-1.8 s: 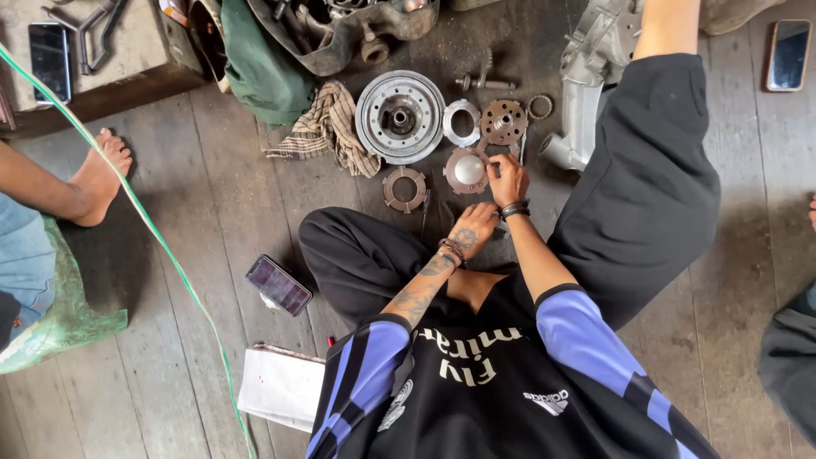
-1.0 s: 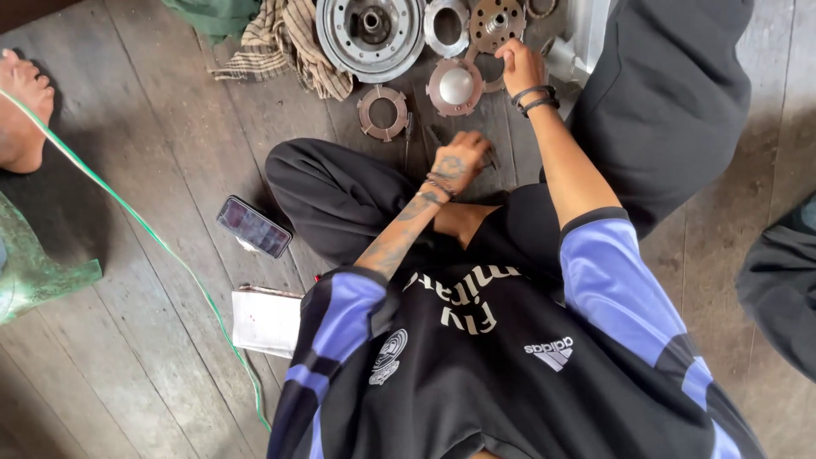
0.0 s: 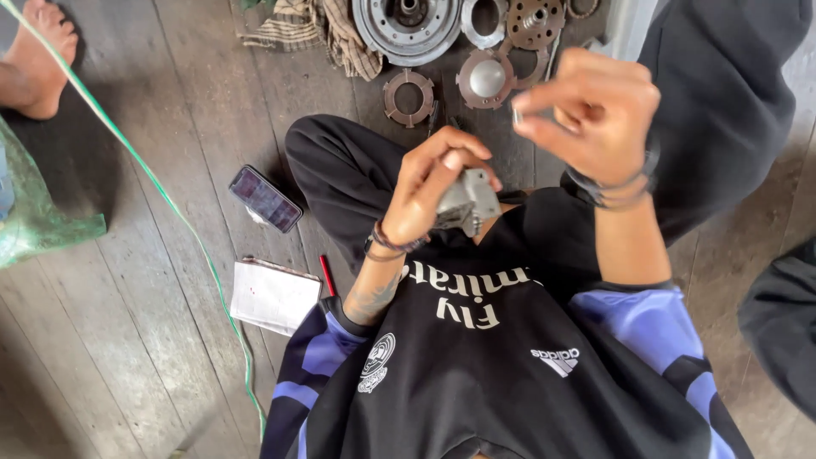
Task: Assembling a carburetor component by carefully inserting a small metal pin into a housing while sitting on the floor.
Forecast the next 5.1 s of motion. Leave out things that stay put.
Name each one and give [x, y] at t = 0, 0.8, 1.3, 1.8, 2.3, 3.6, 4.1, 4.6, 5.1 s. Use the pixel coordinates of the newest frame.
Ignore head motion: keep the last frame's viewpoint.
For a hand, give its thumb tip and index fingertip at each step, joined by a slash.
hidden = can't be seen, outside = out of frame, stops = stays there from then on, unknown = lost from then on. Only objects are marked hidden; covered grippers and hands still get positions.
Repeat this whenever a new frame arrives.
grey cast metal housing: [467, 201] [531, 213] [508, 209] [515, 227] [511, 227] [469, 225] [460, 221] [480, 219] [546, 243]
small threaded metal pin: hidden hidden [594, 100] [542, 187] [533, 198] [455, 167] [441, 165] [464, 162] [545, 185]
small coil spring: [516, 116] [537, 177] [524, 178] [542, 211] [538, 206] [456, 168] [444, 167] [467, 165] [549, 187]
left hand: [461, 156]/[485, 157] [539, 181]/[543, 181] [527, 180]/[532, 189] [541, 208]/[542, 204] [533, 203]/[527, 211] [453, 167]/[461, 171] [440, 165]/[447, 171] [464, 166]/[472, 165] [545, 190]/[550, 177]
right hand: [516, 121]/[519, 106] [643, 91]/[607, 148] [593, 105]/[620, 64] [543, 191]/[548, 166] [529, 224]/[526, 177] unknown

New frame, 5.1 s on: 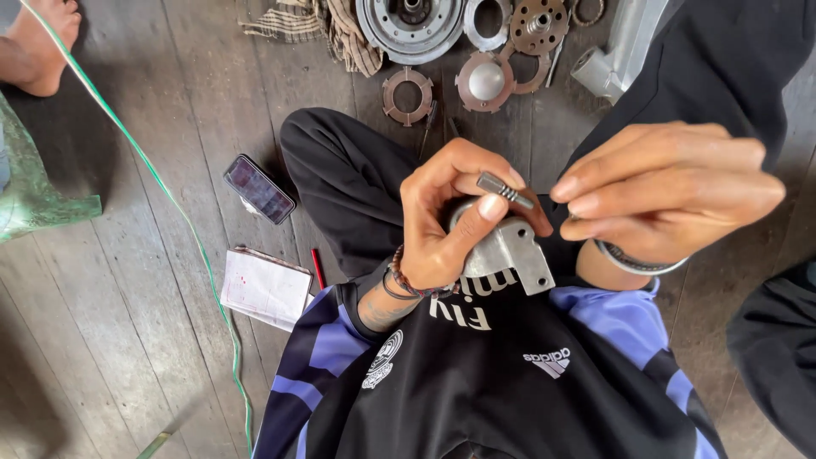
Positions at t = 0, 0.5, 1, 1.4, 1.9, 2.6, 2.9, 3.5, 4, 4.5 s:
grey cast metal housing: [502, 250] [531, 249] [541, 257] [539, 254] [533, 241] [526, 238] stops
small threaded metal pin: [505, 191] [543, 193] [568, 205] [571, 207] [560, 201] [552, 195] [555, 197] [552, 200] [552, 197] [556, 203]
small coil spring: [509, 194] [549, 194] [561, 204] [564, 206] [554, 200] [549, 195] [549, 196] stops
left hand: [502, 197]/[512, 183] [536, 204]/[540, 171] [540, 199]/[547, 200] [539, 202]/[546, 206] [533, 197]/[533, 199] [526, 191]/[531, 194] [531, 193]/[533, 194] stops
right hand: [561, 221]/[578, 202] [564, 199]/[582, 190] [591, 224]/[618, 216] [583, 218]/[614, 203] [557, 221]/[592, 189] [595, 211]/[604, 194] [576, 215]/[590, 184] [579, 208]/[583, 190] [586, 207]/[596, 196] [562, 210]/[581, 192]

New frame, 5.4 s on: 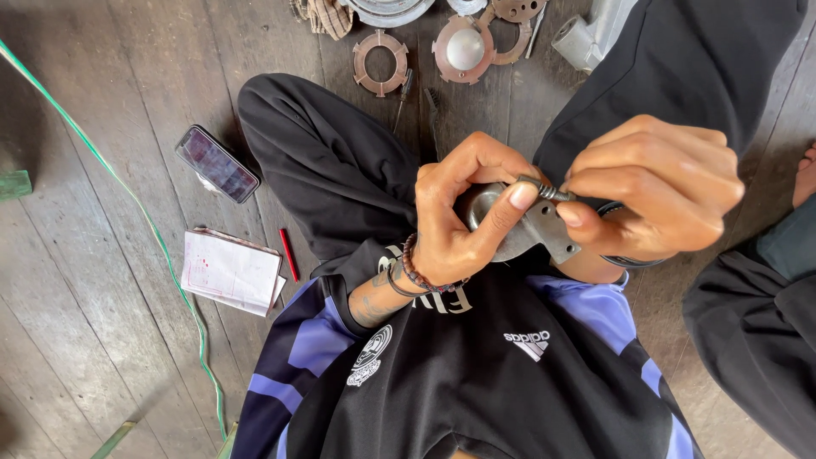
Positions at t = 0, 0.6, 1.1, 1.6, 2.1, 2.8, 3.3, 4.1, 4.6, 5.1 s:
grey cast metal housing: [519, 224] [521, 227] [523, 229] [528, 231] [531, 233] [533, 233] stops
small threaded metal pin: [548, 191] [552, 191] [557, 191] [563, 194] [567, 196] [570, 199] [571, 199] [573, 200] stops
small coil spring: [548, 191] [554, 191] [558, 191] [561, 194] [567, 196] [572, 199] [571, 199] [573, 200] [579, 199] [580, 202]
left hand: [533, 186]/[529, 183] [537, 189]/[532, 186] [539, 190]/[534, 184] [542, 191]/[537, 187] [546, 192]/[543, 188] [551, 196]/[549, 192] [549, 198]/[549, 191] [550, 200]/[550, 192] [555, 201]/[557, 192] [556, 203]/[559, 193]
right hand: [569, 207]/[572, 178] [586, 197]/[581, 179] [580, 209]/[585, 175] [576, 205]/[585, 178] [576, 215]/[596, 175] [598, 209]/[588, 173] [588, 212]/[591, 176] [587, 216]/[585, 176] [588, 218]/[590, 176] [597, 212]/[593, 178]

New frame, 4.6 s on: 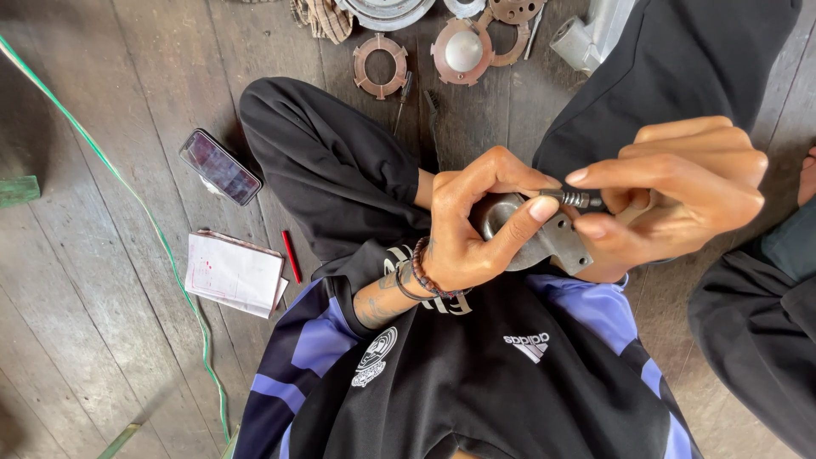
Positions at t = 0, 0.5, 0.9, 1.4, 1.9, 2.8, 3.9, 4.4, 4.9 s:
grey cast metal housing: [533, 235] [532, 235] [534, 236] [530, 233] [523, 226] [489, 217] [489, 209] stops
small threaded metal pin: [571, 198] [572, 201] [568, 204] [563, 200] [563, 191] [534, 183] [516, 174] [521, 171] [525, 171]
small coil spring: [573, 198] [574, 201] [573, 205] [569, 200] [562, 191] [534, 183] [520, 174] stops
left hand: [549, 200]/[551, 191] [550, 202]/[554, 193] [553, 205]/[553, 199] [548, 199]/[548, 195] [541, 192]/[542, 185] [511, 183]/[514, 180] [506, 175]/[502, 179] [504, 172]/[501, 177] [504, 170]/[501, 172]
right hand: [582, 217]/[584, 175] [590, 211]/[587, 177] [588, 208]/[584, 192] [581, 204]/[580, 193] [570, 199]/[583, 177] [533, 179]/[550, 166] [538, 165]/[537, 170] [525, 169]/[531, 163] [517, 174]/[531, 162]

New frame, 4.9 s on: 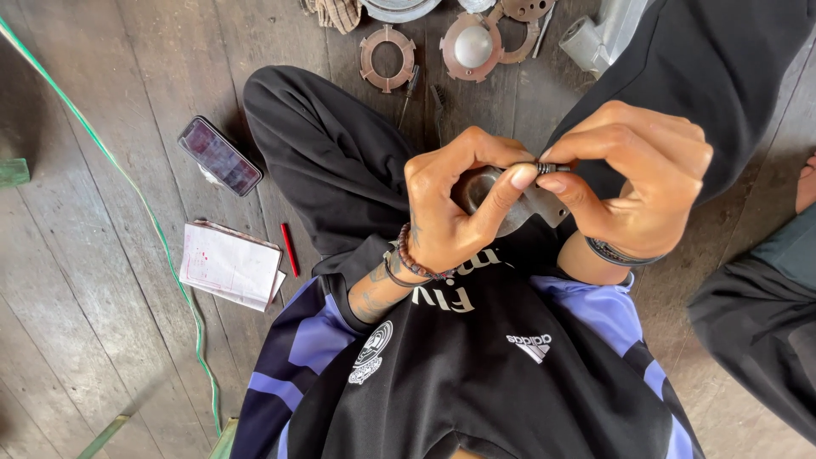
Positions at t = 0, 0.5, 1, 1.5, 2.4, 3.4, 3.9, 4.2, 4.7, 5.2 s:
grey cast metal housing: [507, 201] [507, 198] [479, 181] [495, 198] [506, 211] [490, 139] [505, 224] [503, 260] [487, 269] [489, 273]
small threaded metal pin: [547, 167] [538, 163] [459, 109] [504, 158] [545, 178] [580, 107] [668, 192] [585, 226] [555, 242] [578, 251]
small coil spring: [544, 167] [535, 163] [520, 161] [502, 158] [542, 178] [621, 186] [668, 191] [579, 226] [558, 242] [573, 250]
left hand: [528, 166]/[523, 168] [518, 164]/[516, 165] [445, 110]/[473, 119] [480, 160]/[481, 157] [528, 181]/[520, 184] [426, 95]/[493, 77] [514, 282]/[551, 164] [524, 320]/[550, 209] [512, 334]/[539, 220] [523, 328]/[543, 225]
right hand: [539, 170]/[552, 159] [550, 179]/[549, 155] [485, 219]/[517, 125] [552, 217]/[571, 135] [551, 190]/[547, 157] [583, 107]/[597, 98] [678, 189]/[714, 169] [597, 236]/[617, 224] [594, 270]/[576, 246] [561, 290]/[608, 238]

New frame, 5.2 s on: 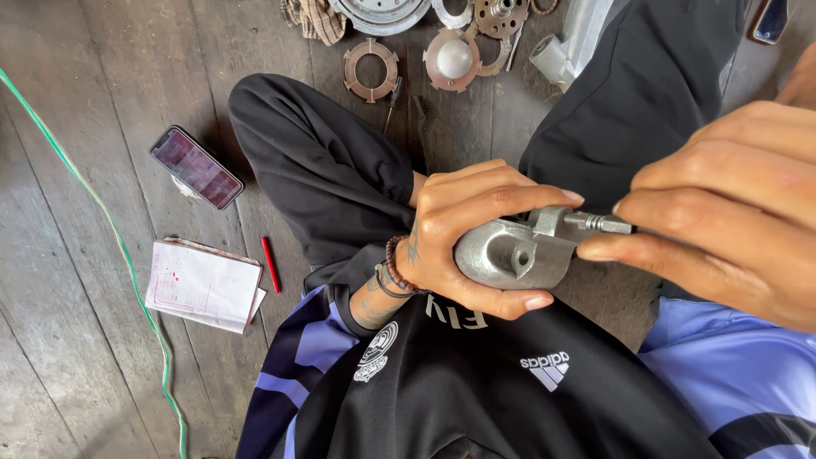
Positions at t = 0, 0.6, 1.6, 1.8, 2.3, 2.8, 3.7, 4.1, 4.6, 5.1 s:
grey cast metal housing: [520, 249] [520, 246] [519, 233] [517, 228] [509, 226] [511, 228] [517, 229] [519, 221] [507, 183] [446, 146]
small threaded metal pin: [598, 223] [581, 218] [592, 202] [588, 196] [566, 192] [567, 195] [576, 197] [569, 187] [552, 136] [457, 74]
small coil spring: [593, 223] [585, 218] [584, 201] [580, 196] [560, 192] [564, 195] [568, 196] [566, 187] [545, 137] [454, 81]
left hand: [558, 296]/[567, 201] [558, 293]/[569, 199] [560, 276]/[565, 184] [554, 270]/[559, 178] [548, 266]/[545, 179] [550, 267]/[548, 178] [563, 264]/[556, 181] [567, 250]/[558, 172] [548, 207]/[528, 129] [446, 149]/[454, 104]
right hand: [586, 260]/[623, 210] [606, 248]/[621, 196] [606, 232]/[607, 191] [609, 242]/[599, 166] [585, 206]/[613, 174] [588, 207]/[603, 178] [585, 196]/[610, 184] [570, 186]/[620, 180] [653, 135]/[592, 117] unknown

